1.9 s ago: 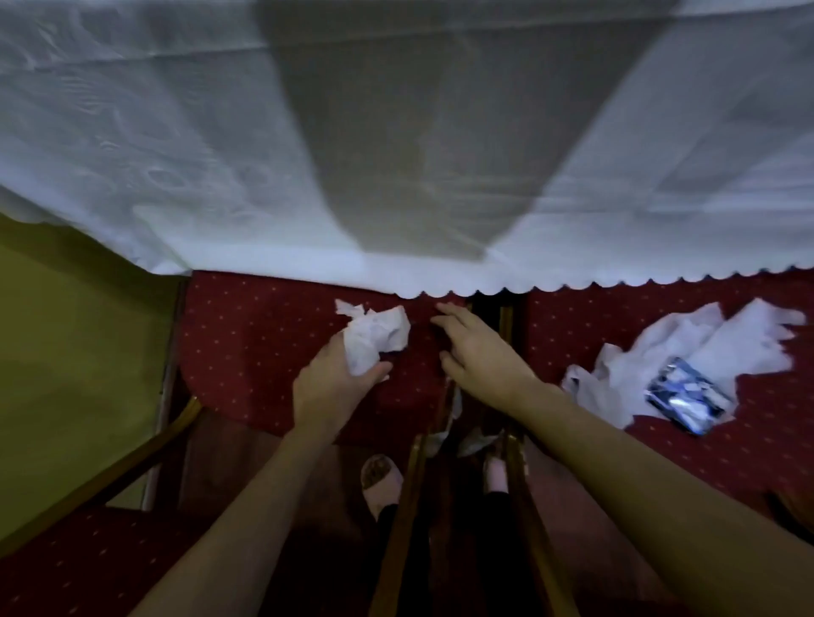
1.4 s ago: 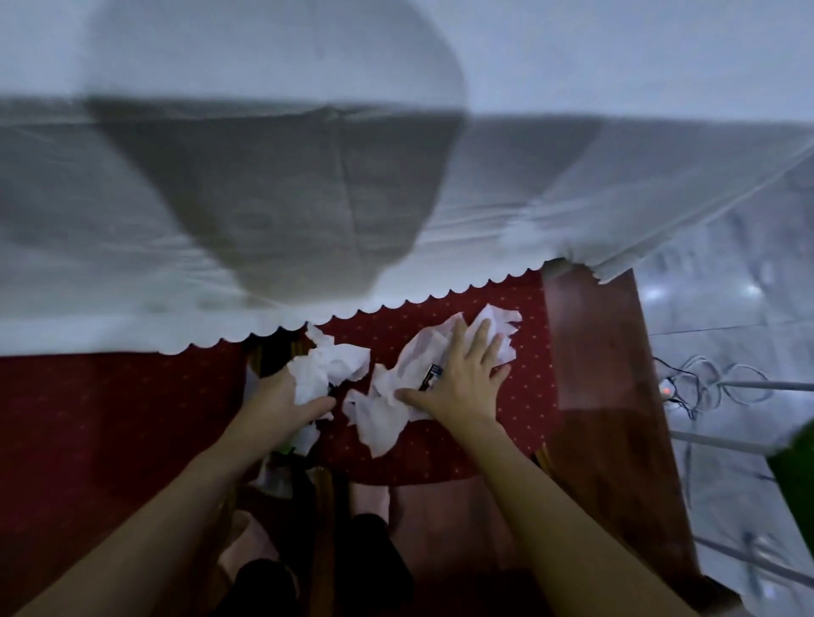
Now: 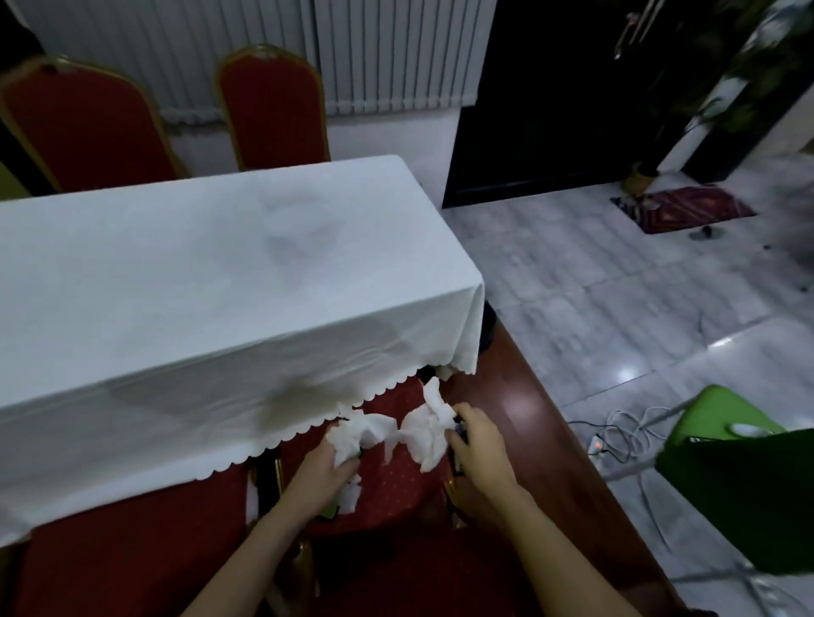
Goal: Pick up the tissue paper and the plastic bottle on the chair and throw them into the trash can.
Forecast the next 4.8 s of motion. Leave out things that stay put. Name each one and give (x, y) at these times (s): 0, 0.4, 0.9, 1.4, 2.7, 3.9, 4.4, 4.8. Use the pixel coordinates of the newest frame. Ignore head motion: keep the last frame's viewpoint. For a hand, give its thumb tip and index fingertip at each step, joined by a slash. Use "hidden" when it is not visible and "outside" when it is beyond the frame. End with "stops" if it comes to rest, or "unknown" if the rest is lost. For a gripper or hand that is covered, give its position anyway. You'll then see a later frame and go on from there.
white tissue with green packet: (355, 440) (545, 380) (643, 312) (565, 230) (458, 299) hidden hidden hidden
white tissue with blue packet: (430, 430) (567, 386) (646, 344) (579, 260) (466, 318) hidden hidden hidden
left hand: (361, 453)/(359, 442) (529, 395)/(522, 378) (616, 341)/(605, 327) (549, 259)/(540, 250) (467, 315)/(453, 319) (478, 165)/(468, 164) (477, 110)/(468, 107) (474, 98)/(466, 98)
right hand: (453, 427)/(450, 421) (605, 381)/(602, 376) (671, 341)/(669, 337) (594, 251)/(593, 247) (476, 312)/(466, 309) (507, 164)/(494, 159) (506, 106)/(493, 97) (505, 95)/(493, 88)

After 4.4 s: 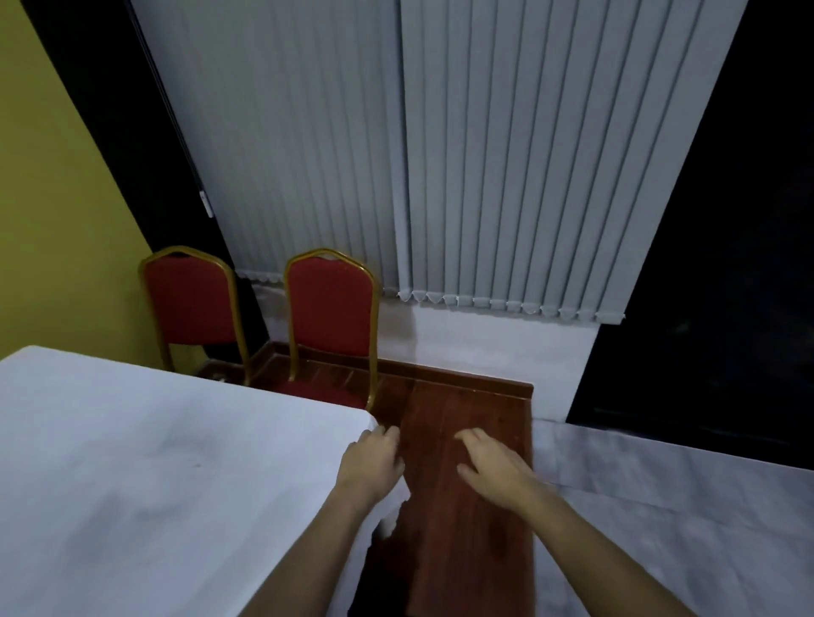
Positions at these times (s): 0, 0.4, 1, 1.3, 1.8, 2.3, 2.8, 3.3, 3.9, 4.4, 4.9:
left hand: (396, 450)/(394, 434) (431, 412)/(426, 403) (387, 335)/(380, 333) (372, 305)/(366, 305) (343, 275)/(334, 278) (297, 279)/(292, 286) (298, 305)/(294, 316) (323, 302)/(326, 311) (306, 309)/(302, 319) (281, 323)/(285, 330) (248, 363)/(247, 369)
right hand: (457, 460)/(452, 428) (498, 420)/(491, 395) (429, 332)/(420, 320) (408, 296)/(399, 287) (361, 245)/(350, 241) (301, 244)/(286, 243) (281, 283)/(265, 288) (297, 298)/(285, 308) (283, 299)/(271, 310) (257, 320)/(249, 332) (222, 366)/(206, 374)

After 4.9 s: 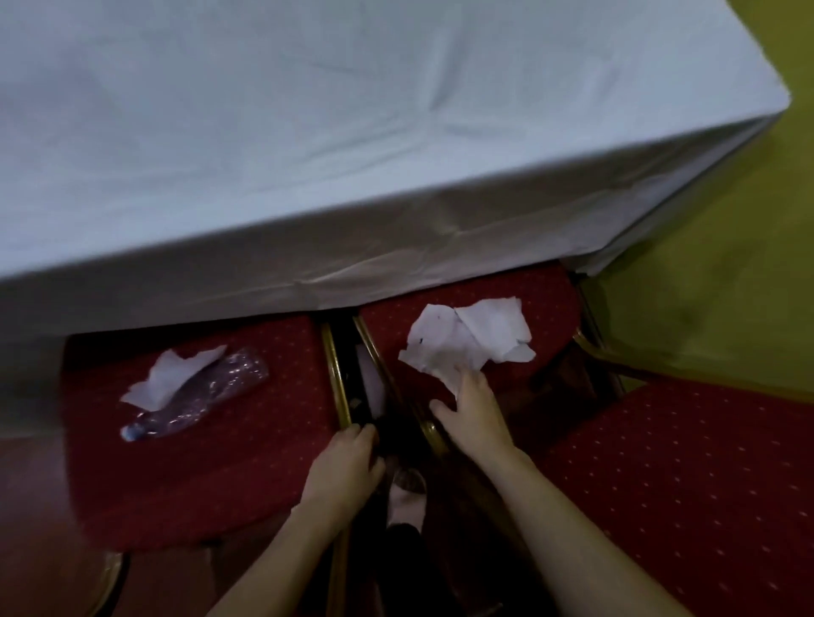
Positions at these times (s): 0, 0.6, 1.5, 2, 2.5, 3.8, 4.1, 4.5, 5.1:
white tissue paper: (466, 338) (435, 340) (324, 449) (223, 550) outside outside outside outside outside
clear plastic bottle with tissue: (193, 392) (193, 392) (216, 394) outside outside outside outside outside outside
left hand: (381, 449)/(378, 436) (371, 408)/(378, 383) (239, 426)/(208, 389) (84, 567)/(81, 532) outside outside outside outside outside
right hand: (431, 400)/(453, 365) (428, 357)/(447, 313) (326, 439)/(322, 422) (226, 536)/(231, 502) outside outside outside outside outside

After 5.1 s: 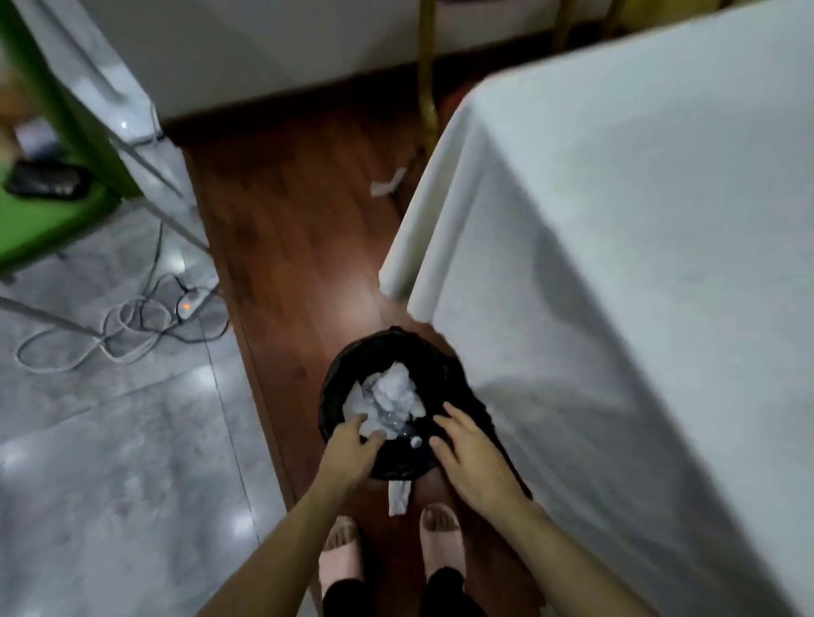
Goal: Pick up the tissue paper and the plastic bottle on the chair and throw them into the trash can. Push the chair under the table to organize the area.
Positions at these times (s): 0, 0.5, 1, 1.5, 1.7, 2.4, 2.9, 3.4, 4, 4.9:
left hand: (381, 427)/(366, 411) outside/(608, 550) outside unknown
right hand: (436, 430)/(437, 405) outside unknown

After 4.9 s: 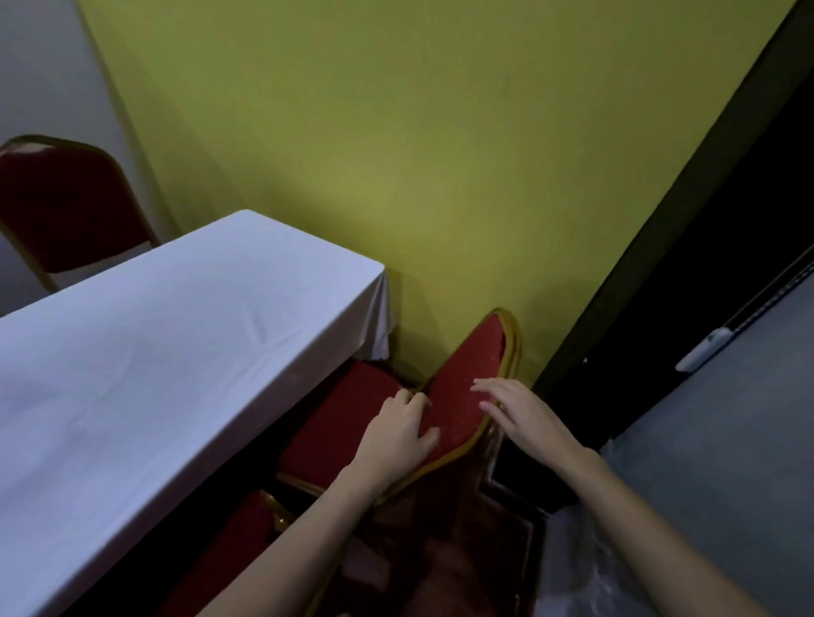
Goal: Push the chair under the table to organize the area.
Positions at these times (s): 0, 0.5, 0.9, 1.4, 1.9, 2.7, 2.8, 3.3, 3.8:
red chair with gold frame: (426, 413) (426, 413) (435, 401) (403, 393) (375, 373) hidden hidden hidden hidden
left hand: (439, 426)/(430, 405) (518, 399)/(497, 358) (516, 394)/(501, 347) (468, 392)/(461, 345) (404, 387)/(392, 358) outside outside unknown
right hand: (481, 403)/(471, 388) (529, 342)/(502, 332) (514, 350)/(496, 329) (483, 346)/(470, 326) (430, 350)/(426, 330) outside/(157, 596) outside outside unknown

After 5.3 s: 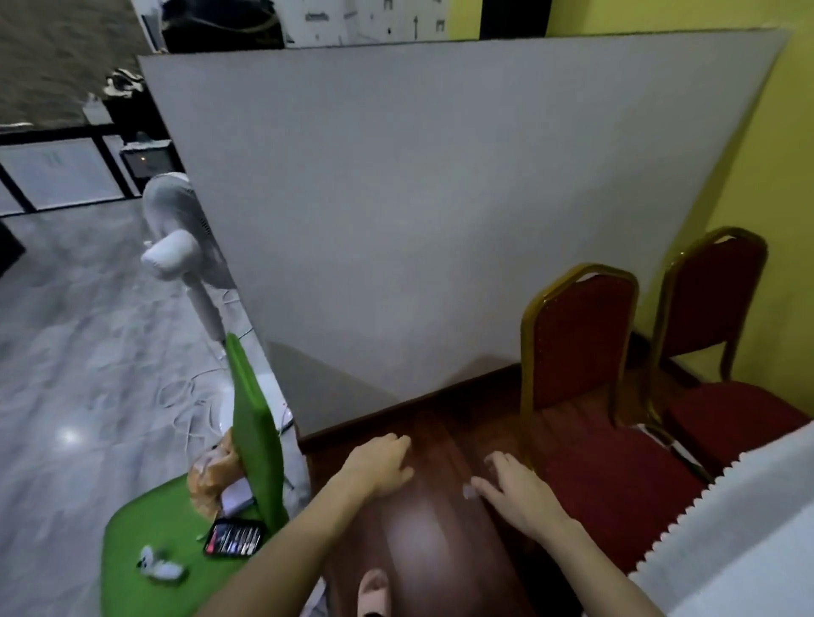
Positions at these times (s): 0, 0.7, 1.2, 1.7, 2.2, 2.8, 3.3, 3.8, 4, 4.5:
red chair with gold frame: (710, 343) (710, 343) (710, 343) (710, 343) (710, 343) (710, 343) (710, 343) (706, 322) (704, 328) (755, 372)
red chair with gold frame: (591, 413) (591, 413) (591, 413) (585, 408) (631, 456) (642, 478) (643, 501) stops
left hand: (409, 458)/(402, 442) (505, 270)/(504, 270) (580, 248)/(593, 253) (592, 277)/(601, 285) (626, 308)/(640, 313) (664, 320)/(688, 335) (707, 266)/(715, 274) (716, 234)/(737, 242) (726, 242)/(741, 249) (773, 257)/(784, 272)
right hand: (472, 467)/(484, 453) (554, 274)/(561, 274) (570, 261)/(590, 270) (559, 287)/(588, 289) (596, 309)/(613, 318) (637, 315)/(660, 335) (701, 254)/(736, 273) (691, 242)/(729, 249) (694, 247)/(733, 250) (740, 281)/(754, 291)

